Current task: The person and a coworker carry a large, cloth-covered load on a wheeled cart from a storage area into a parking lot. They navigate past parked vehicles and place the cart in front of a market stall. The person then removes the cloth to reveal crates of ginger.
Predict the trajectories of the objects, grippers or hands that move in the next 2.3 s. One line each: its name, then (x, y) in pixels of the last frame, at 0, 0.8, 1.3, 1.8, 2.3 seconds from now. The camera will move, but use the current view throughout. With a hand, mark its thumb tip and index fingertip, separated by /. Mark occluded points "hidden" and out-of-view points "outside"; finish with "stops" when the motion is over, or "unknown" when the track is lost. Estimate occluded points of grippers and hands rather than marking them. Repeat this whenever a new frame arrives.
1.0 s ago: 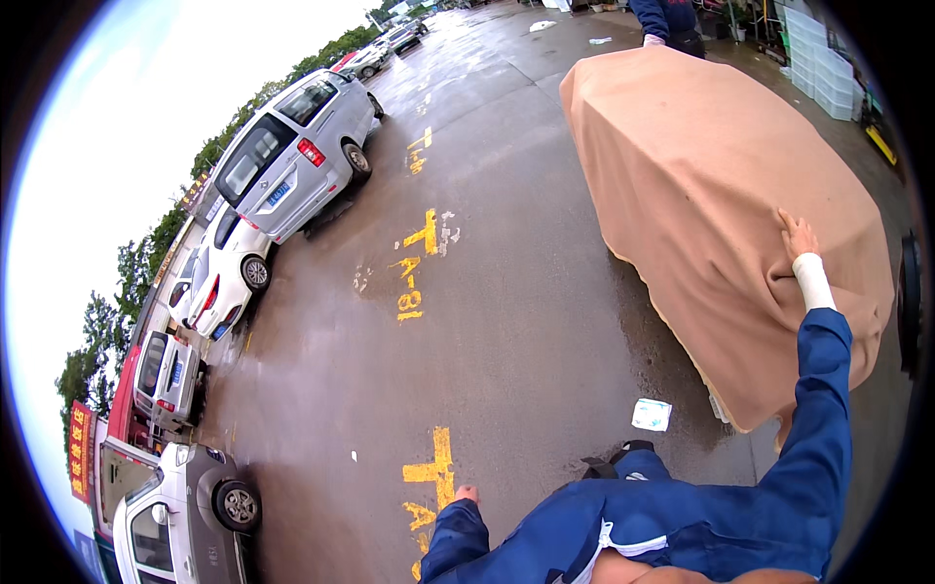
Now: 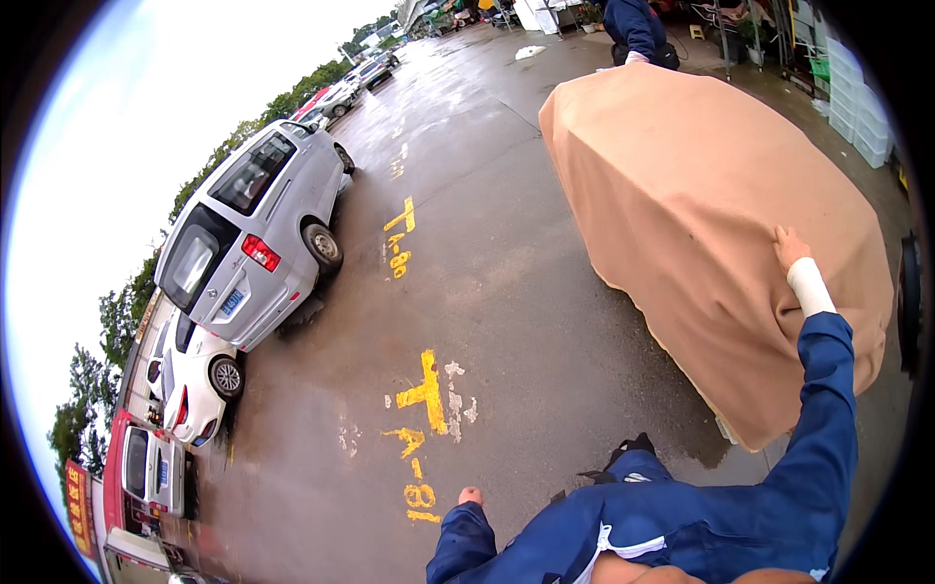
cart covered with tan cloth: (719, 234) (588, 117) (547, 102) (527, 90) (508, 89)
left hand: (476, 489)/(478, 490) (437, 330)/(435, 333) (444, 192)/(445, 192) (423, 225)/(425, 229) (438, 127)/(439, 128)
right hand: (778, 246)/(779, 233) (621, 116)/(623, 111) (582, 94)/(582, 89) (557, 80)/(557, 75) (541, 75)/(542, 70)

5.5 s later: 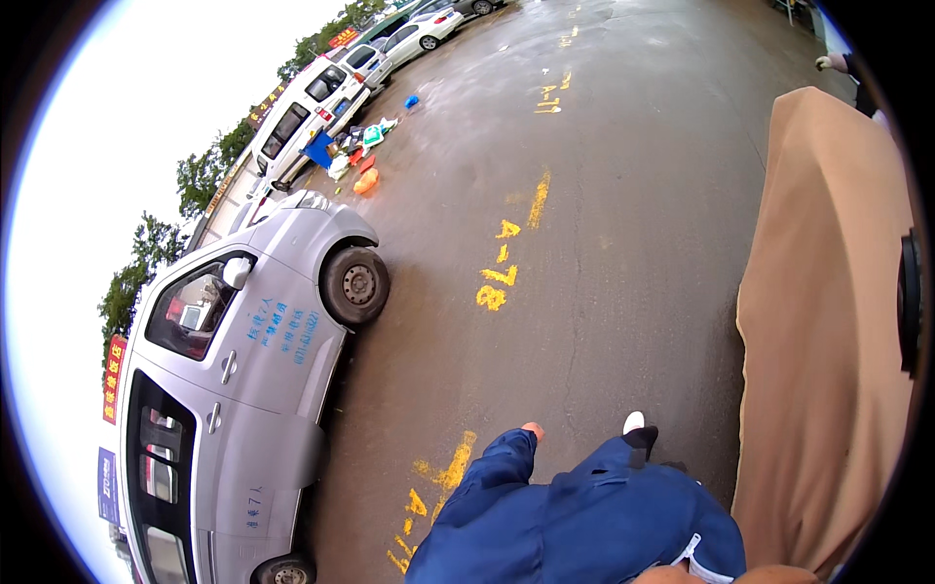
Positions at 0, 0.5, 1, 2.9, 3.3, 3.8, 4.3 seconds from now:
cart covered with tan cloth: hidden (841, 225) (816, 124) (717, 28) (695, 1) outside outside
left hand: (544, 430)/(543, 436) (645, 261)/(645, 265) (624, 211)/(624, 218) (624, 63)/(624, 67) (627, 52)/(627, 56) (610, 46)/(611, 48) (608, 28)/(609, 31)

